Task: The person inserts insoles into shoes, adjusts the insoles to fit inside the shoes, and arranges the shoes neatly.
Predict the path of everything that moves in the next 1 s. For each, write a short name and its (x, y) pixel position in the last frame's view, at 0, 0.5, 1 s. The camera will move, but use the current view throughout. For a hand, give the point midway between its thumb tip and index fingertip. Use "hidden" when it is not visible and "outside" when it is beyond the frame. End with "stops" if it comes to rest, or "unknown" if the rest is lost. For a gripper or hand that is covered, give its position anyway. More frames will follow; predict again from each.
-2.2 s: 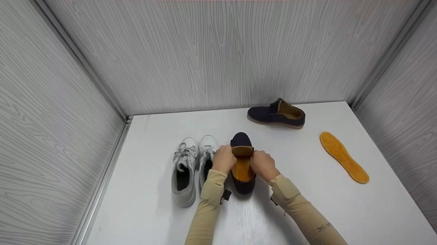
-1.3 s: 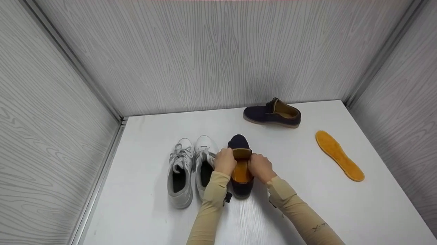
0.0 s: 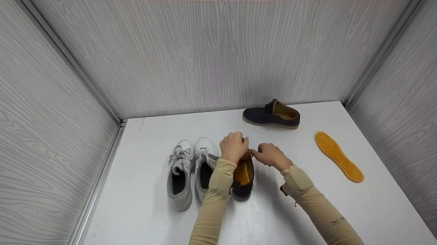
left hand: (241, 138) (258, 132) unknown
right hand: (252, 151) (274, 138) unknown

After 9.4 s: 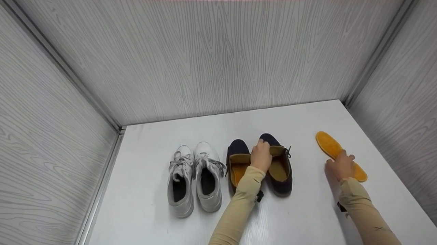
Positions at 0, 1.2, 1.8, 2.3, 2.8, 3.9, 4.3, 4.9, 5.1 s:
navy shoe with tan lining: (277, 164) (279, 165) (278, 166) (277, 166) (273, 172) (275, 162) stops
orange insole: (340, 156) (331, 161) (302, 153) (289, 154) (282, 160) (295, 186) (292, 190) (285, 181) (283, 179)
left hand: (265, 148) (276, 140) (282, 135) (274, 132) (267, 134) (269, 148) (266, 147) stops
right hand: (332, 154) (325, 154) (299, 146) (283, 149) (276, 153) (283, 174) (281, 179) (275, 174) (277, 181)

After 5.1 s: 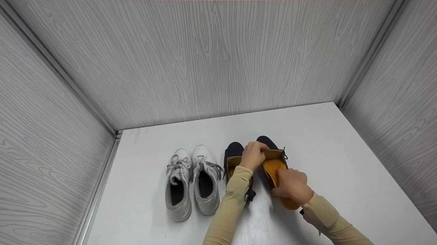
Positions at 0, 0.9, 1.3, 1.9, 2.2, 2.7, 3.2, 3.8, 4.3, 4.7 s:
orange insole: (281, 180) (271, 169) (268, 166) (268, 167) (268, 166) (269, 166) (269, 165) (268, 167) (274, 172) (274, 172)
right hand: (274, 182) (269, 171) (267, 165) (270, 173) (269, 170) (269, 168) (268, 164) (269, 168) (282, 158) (281, 168)

